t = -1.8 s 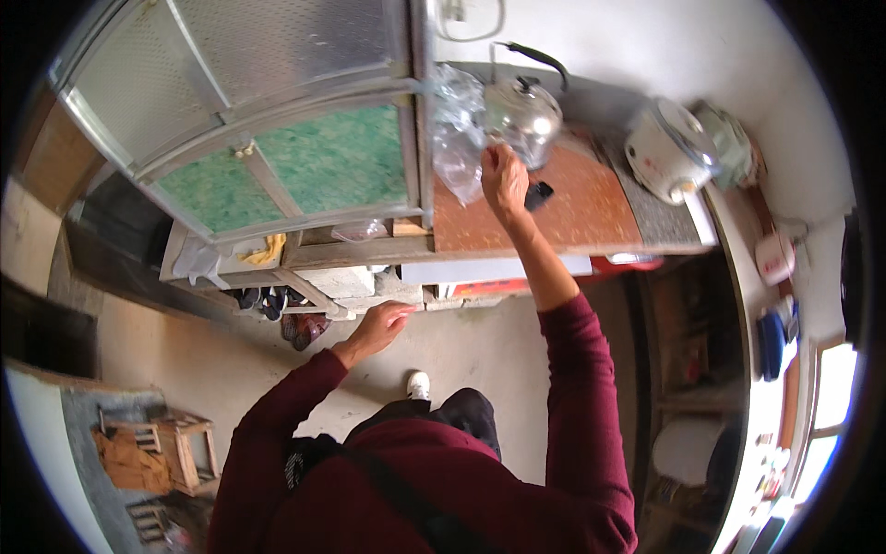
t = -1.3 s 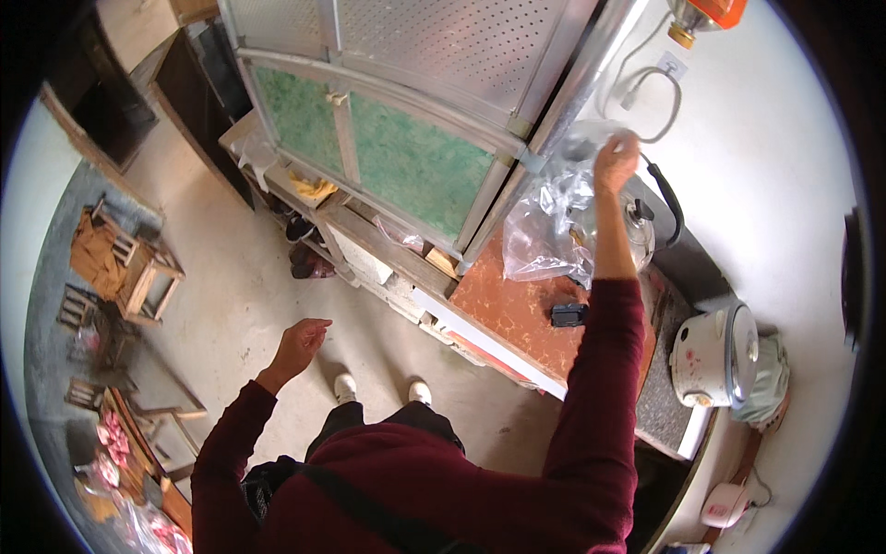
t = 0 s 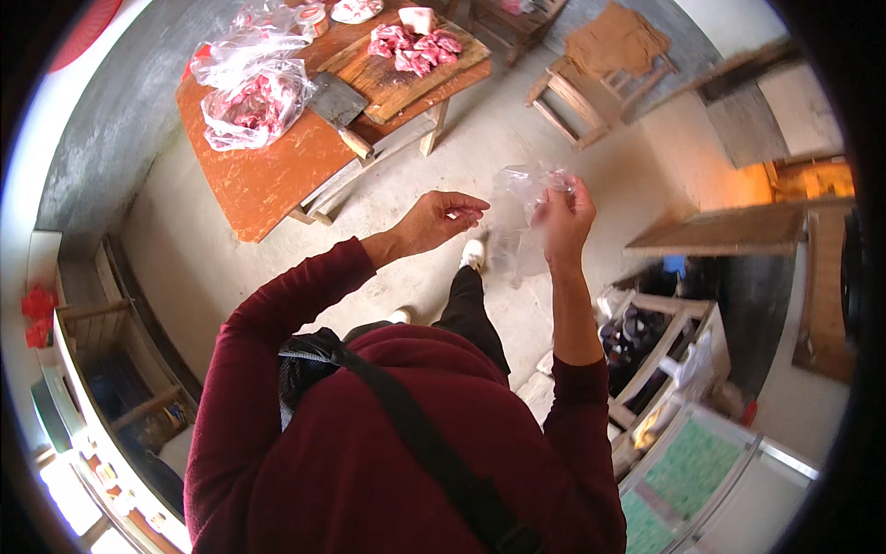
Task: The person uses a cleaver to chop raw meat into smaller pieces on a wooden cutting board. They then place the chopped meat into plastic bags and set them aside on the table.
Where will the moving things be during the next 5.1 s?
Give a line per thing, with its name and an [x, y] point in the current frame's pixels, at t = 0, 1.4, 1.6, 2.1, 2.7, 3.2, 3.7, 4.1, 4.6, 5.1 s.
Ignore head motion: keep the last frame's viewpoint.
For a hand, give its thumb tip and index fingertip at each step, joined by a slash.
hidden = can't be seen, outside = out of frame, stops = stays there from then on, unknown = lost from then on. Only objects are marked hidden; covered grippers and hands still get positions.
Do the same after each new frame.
clear plastic bag: [526, 219] [515, 35] [508, 24] [499, 3] outside outside [481, 2] [468, 14] [469, 18] [472, 8]
handful of raw meat chunks: [413, 61] [413, 61] [430, 60] [422, 61] [408, 36] outside [467, 22] [466, 36] [466, 25] [468, 9]
left hand: [474, 221]/[489, 209] [449, 71]/[428, 51] [451, 69]/[425, 48] [430, 68]/[416, 51] [426, 35]/[401, 32] [489, 5]/outside [480, 23]/[453, 29] [476, 45]/[452, 36] [437, 50]/[432, 44] [444, 61]/[439, 48]
right hand: [557, 180]/[551, 179] [535, 4]/[526, 2] outside outside outside outside outside outside/[453, 10] outside outside

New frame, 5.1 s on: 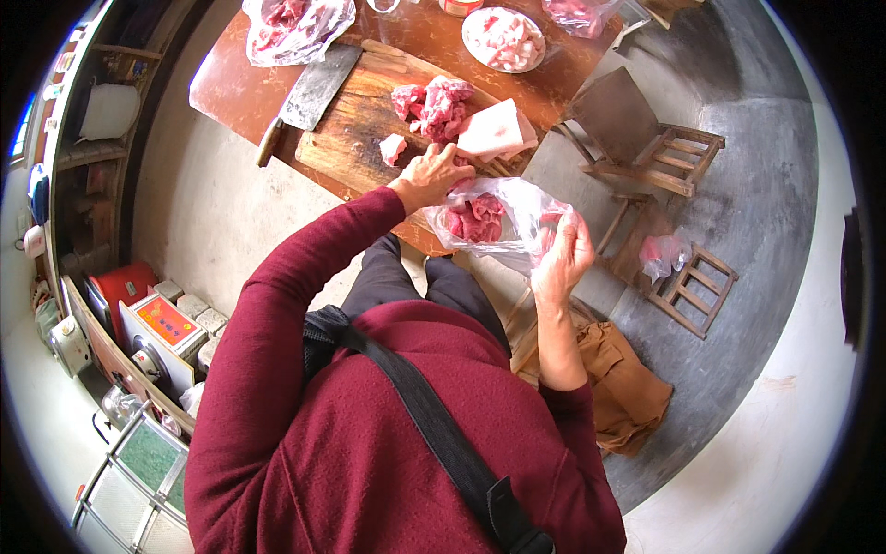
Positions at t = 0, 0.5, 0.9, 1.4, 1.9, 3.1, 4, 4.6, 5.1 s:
clear plastic bag: [498, 222] [506, 222] [484, 217] [495, 220] [500, 220] outside outside outside outside
cleaver with wooden handle: [318, 89] [318, 89] [318, 89] [318, 89] [318, 89] [318, 89] [318, 89] [332, 96] [360, 114]
small clump of raw meat: [451, 169] [479, 216] [489, 207] [499, 214] [508, 221] hidden hidden hidden hidden
small fatty meat scrap: [393, 148] [393, 148] [396, 143] [478, 200] hidden hidden hidden hidden hidden
pink chunk of raw meat: hidden hidden hidden hidden hidden hidden hidden [301, 38] [271, 14]
left hand: [450, 188]/[469, 176] [475, 233]/[490, 203] [422, 165]/[429, 147] [469, 203]/[467, 175] [439, 194]/[437, 201] unknown
right hand: [571, 215]/[555, 208] [563, 209]/[547, 203] [559, 206]/[542, 200] [560, 201]/[545, 193] [582, 217]/[567, 217] outside outside [273, 136]/[281, 141] [328, 189]/[326, 175]

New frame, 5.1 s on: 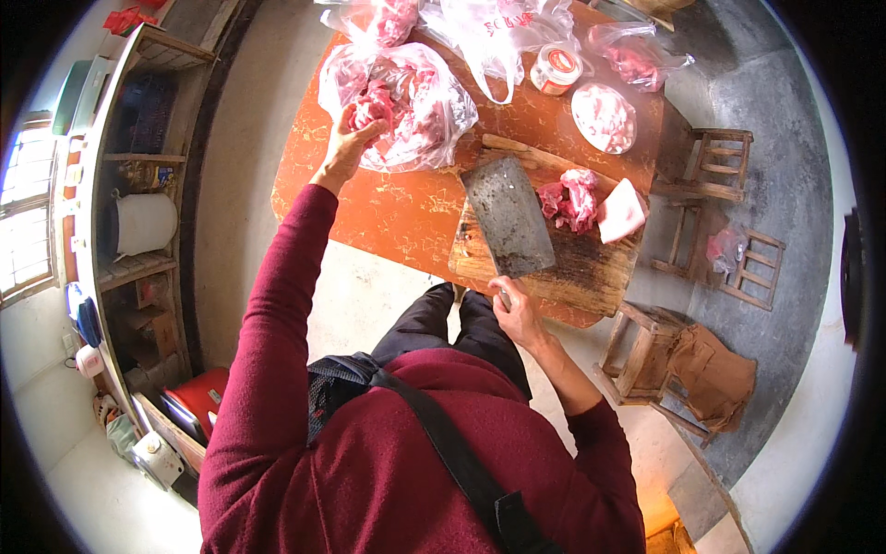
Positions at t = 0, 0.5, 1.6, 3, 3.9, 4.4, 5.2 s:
cleaver with wooden handle: [508, 219] [556, 257] [572, 276] stops
pink chunk of raw meat: [370, 114] [509, 206] [528, 207] [523, 201] stops
marbled chunk of raw meat: hidden hidden hidden hidden [554, 230] [511, 249] [516, 248]
left hand: [385, 124]/[374, 105] [495, 201]/[505, 195] [517, 217]/[514, 180] [523, 213]/[521, 199] [540, 226]/[539, 227] [507, 242]/[504, 218] [539, 190]/[547, 177]
right hand: [497, 297]/[493, 285] [555, 331]/[577, 301] [601, 319]/[599, 296] [587, 317]/[592, 296] [575, 324]/[579, 303] [579, 317]/[582, 295] [573, 321]/[581, 300]

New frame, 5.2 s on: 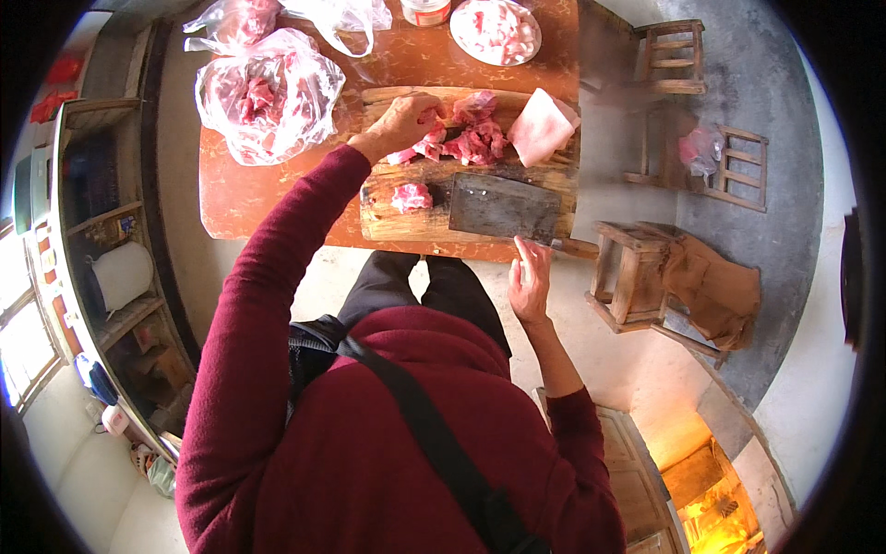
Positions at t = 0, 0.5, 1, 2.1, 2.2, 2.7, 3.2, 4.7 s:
clear plastic bag: hidden hidden hidden [294, 524] [294, 524] [294, 524] [284, 525] [380, 326]
left hand: [438, 129]/[445, 113] [482, 156]/[488, 124] [407, 139]/[410, 126] [267, 462]/[263, 460] [276, 472]/[273, 471] [306, 495]/[304, 495] [324, 501]/[323, 502] [359, 242]/[362, 222]
right hand: [518, 262]/[518, 237] [518, 257]/[518, 232] [491, 244]/[489, 225] [247, 458]/[248, 451] [248, 474]/[250, 470] [284, 519]/[281, 528] [281, 520]/[280, 518] [398, 375]/[388, 363]

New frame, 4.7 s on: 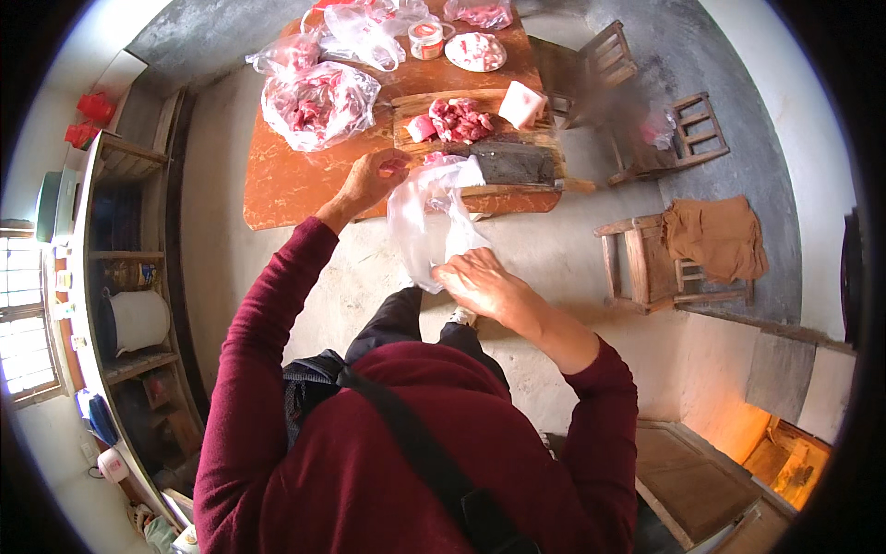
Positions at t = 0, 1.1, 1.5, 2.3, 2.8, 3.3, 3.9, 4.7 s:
clear plastic bag: [432, 222] [501, 183] [528, 217] [569, 170] [537, 134] [489, 124] [353, 132] [331, 173]
pile of raw meat pieces: [460, 120] [460, 120] [460, 120] [471, 128] [451, 119] [416, 77] [314, 76] [340, 164]
left hand: [407, 170]/[408, 159] [471, 142]/[483, 138] [465, 140]/[459, 99] [461, 135]/[477, 112] [452, 101]/[452, 98] [381, 67]/[398, 69] [274, 85]/[306, 79] [343, 168]/[342, 165]
right hand: [452, 283]/[440, 275] [556, 223]/[556, 221] [601, 212]/[614, 189] [620, 154]/[618, 160] [588, 127]/[583, 132] [520, 97]/[516, 100] [359, 96]/[357, 107] [364, 136]/[365, 141]

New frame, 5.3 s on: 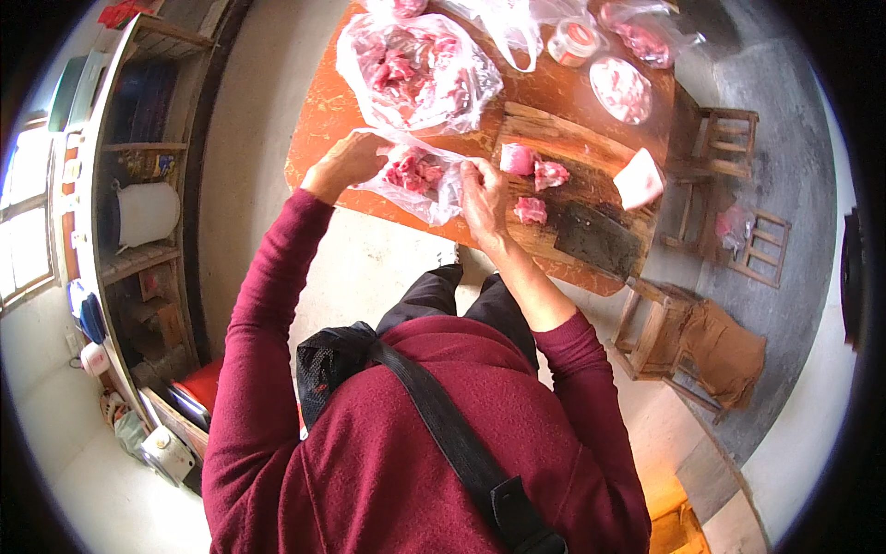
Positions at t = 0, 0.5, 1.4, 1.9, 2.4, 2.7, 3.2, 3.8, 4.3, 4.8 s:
clear plastic bag: [415, 176] [395, 164] [424, 180] [413, 175] [404, 177] [411, 177] [439, 160] [664, 23] [647, 37] [644, 24]
pile of raw meat pieces: [413, 172] [397, 175] [412, 180] [423, 184] [400, 178] [404, 181] [414, 191] [649, 32] [640, 51] [637, 33]
pink chunk of raw meat: [518, 159] [515, 161] [410, 171] hidden hidden hidden hidden hidden hidden hidden
small red piece of raw meat: [551, 175] [551, 175] [424, 179] hidden hidden hidden hidden hidden hidden hidden
left hand: [384, 157]/[390, 142] [543, 186]/[544, 151] [412, 139]/[423, 151] [395, 179]/[397, 165] [340, 179]/[338, 167] [336, 190]/[335, 177] [353, 172]/[354, 159] [412, 153]/[414, 142] [426, 105]/[425, 95] [452, 102]/[454, 92]
right hand: [465, 162]/[458, 169] [431, 216]/[434, 199] [472, 171]/[462, 176] [468, 150]/[457, 153] [390, 185]/[403, 138] [392, 198]/[417, 160] [498, 68]/[484, 77] outside [676, 44]/[680, 44] [498, 101]/[515, 92]

